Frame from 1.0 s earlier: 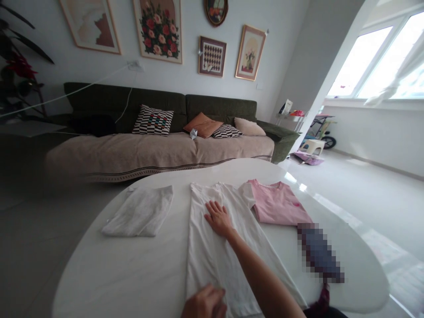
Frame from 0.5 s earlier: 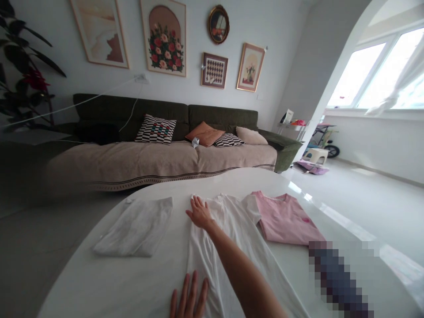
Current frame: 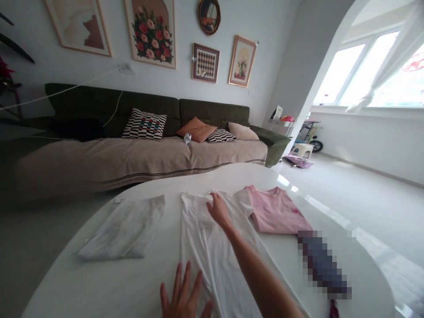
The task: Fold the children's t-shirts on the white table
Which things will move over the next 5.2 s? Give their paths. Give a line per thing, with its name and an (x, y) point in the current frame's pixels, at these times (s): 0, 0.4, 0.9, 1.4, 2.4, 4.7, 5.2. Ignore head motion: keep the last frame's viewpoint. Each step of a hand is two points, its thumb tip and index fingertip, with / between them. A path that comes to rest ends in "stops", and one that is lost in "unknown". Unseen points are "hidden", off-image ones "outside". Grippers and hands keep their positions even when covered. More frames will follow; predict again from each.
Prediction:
white t-shirt with pink print: (222, 256) (228, 250) (226, 249) (226, 250) (216, 265) (223, 255) (218, 275)
left hand: (205, 286)/(202, 263) (213, 225)/(210, 214) (214, 226)/(212, 215) (214, 225)/(212, 215) (210, 216)/(206, 213) (223, 246)/(215, 227) outside
right hand: (209, 202)/(211, 194) (248, 205)/(249, 205) (245, 202)/(243, 204) (245, 196)/(244, 191) outside unknown

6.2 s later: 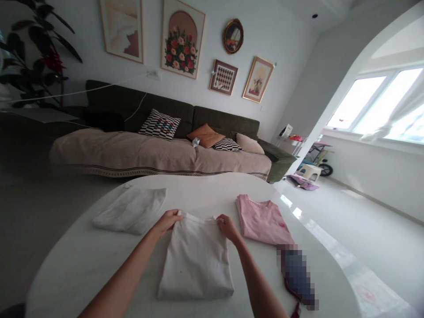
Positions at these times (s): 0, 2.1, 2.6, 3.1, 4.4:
white t-shirt with pink print: (197, 256) (202, 266) (207, 267) (204, 270) (275, 226)
left hand: (185, 215)/(185, 217) outside/(231, 317) (193, 267)/(198, 251) (167, 290)/(173, 274) (253, 211)/(257, 205)
right hand: (215, 220)/(216, 219) (231, 271)/(222, 260) (210, 279)/(216, 258) (237, 314)/(237, 294) (299, 222)/(290, 214)

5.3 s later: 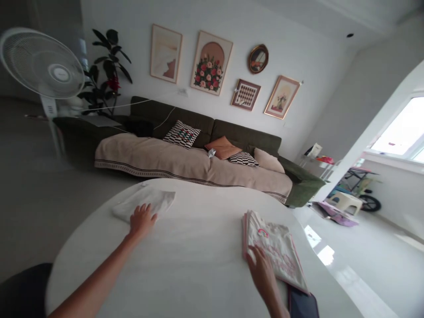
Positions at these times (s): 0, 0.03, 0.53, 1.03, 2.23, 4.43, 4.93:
light grey t-shirt: (144, 204) (144, 206) (165, 285) (165, 279) (167, 282) (192, 256) (192, 256)
phone in maroon case with strap: (303, 306) (303, 306) (303, 306) (303, 306) (303, 306) (306, 314) (311, 314)
left hand: (155, 215)/(155, 208) (152, 217)/(152, 211) outside/(167, 312) (158, 297)/(164, 270) (163, 244)/(168, 239) unknown
right hand: (248, 256)/(248, 250) (240, 259)/(240, 252) (193, 279)/(199, 264) (193, 283)/(193, 273) (195, 244)/(197, 247) outside (301, 317)/outside

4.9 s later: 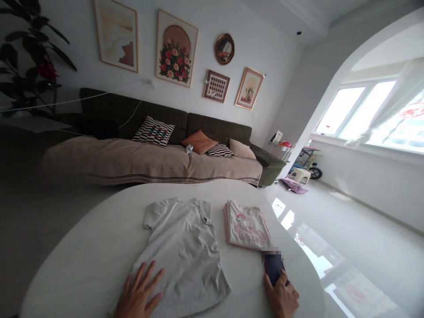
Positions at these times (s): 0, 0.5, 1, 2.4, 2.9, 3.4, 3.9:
light grey t-shirt: (182, 254) (182, 254) (182, 254) (182, 254) (182, 254) (171, 272) (195, 235)
phone in maroon case with strap: (275, 270) (279, 251) (278, 219) (288, 274) (283, 278) stops
left hand: (159, 292)/(164, 271) (158, 293)/(163, 271) (159, 293)/(164, 270) (157, 296)/(163, 273) outside/(156, 293) outside unknown
right hand: (270, 274)/(283, 273) (274, 256)/(286, 255) (273, 229)/(285, 225) (301, 282)/(295, 284) (294, 285)/(301, 298) outside/(202, 311) (272, 200)/(266, 193)

